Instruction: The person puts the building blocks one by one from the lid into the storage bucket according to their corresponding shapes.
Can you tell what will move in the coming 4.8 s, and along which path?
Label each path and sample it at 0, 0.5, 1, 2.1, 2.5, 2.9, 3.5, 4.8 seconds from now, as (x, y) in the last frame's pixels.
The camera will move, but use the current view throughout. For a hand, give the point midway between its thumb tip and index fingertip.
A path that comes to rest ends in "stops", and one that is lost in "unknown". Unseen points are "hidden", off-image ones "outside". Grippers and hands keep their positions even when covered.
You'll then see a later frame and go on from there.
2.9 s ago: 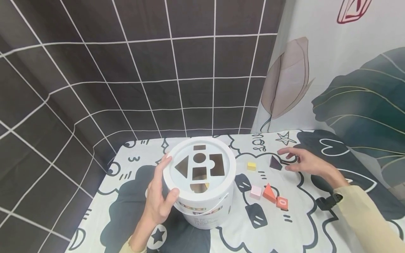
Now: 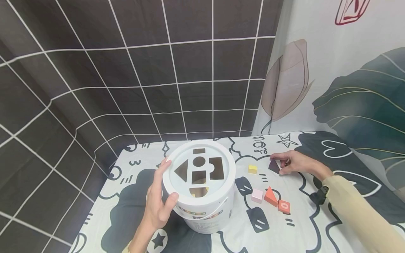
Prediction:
dark purple triangular block: (274, 167) (273, 166) (270, 160) (249, 142) (240, 142) (219, 144) (195, 154) hidden
right hand: (278, 166) (278, 165) (276, 159) (257, 141) (247, 141) (227, 145) (201, 154) (194, 163)

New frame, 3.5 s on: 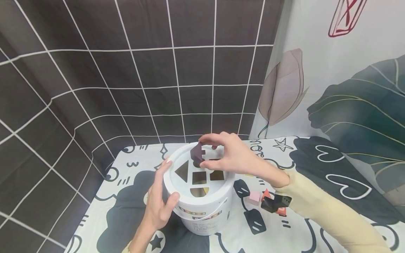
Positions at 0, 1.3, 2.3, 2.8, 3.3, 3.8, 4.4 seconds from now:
right hand: (203, 155) (195, 163) (261, 163) (259, 169) stops

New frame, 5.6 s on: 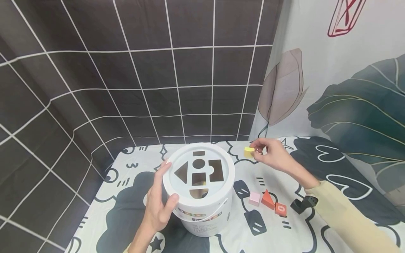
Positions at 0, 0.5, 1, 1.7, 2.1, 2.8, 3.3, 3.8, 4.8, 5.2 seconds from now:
yellow block: (249, 152) (242, 145) (230, 142) (211, 145) (203, 147) (198, 151) hidden hidden hidden hidden
right hand: (256, 152) (248, 145) (237, 142) (216, 143) (209, 146) (204, 149) (220, 145) (251, 161) (262, 193) (261, 199)

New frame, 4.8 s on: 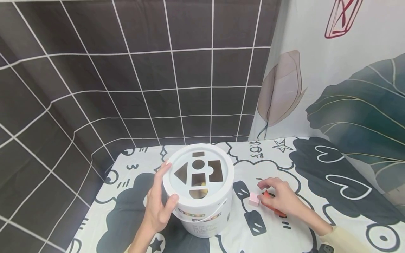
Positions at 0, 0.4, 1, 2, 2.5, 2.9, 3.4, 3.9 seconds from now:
pink cube: (254, 199) (254, 199) (254, 199) (256, 186) (255, 173) (253, 162) (241, 157) (223, 163)
right hand: (262, 193) (261, 200) (259, 202) (262, 188) (262, 175) (261, 163) (249, 159) (231, 163)

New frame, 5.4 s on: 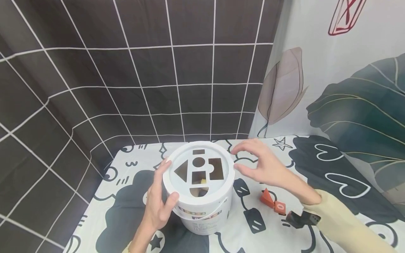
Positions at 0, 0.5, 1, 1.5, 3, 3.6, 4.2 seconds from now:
red-orange triangular block: (267, 199) (267, 199) (267, 199) (268, 199) (266, 189) (263, 179) (259, 168)
right hand: (237, 162) (266, 178) (273, 195) (274, 198) (271, 189) (270, 178) (267, 167)

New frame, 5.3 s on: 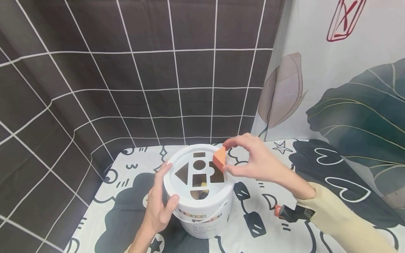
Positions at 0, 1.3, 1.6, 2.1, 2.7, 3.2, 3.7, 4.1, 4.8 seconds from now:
red-orange triangular block: (220, 160) (183, 170) (183, 173) hidden hidden hidden hidden hidden hidden
right hand: (227, 159) (188, 171) (191, 172) (244, 155) (280, 194) (282, 206) (282, 214) (280, 214) (281, 206)

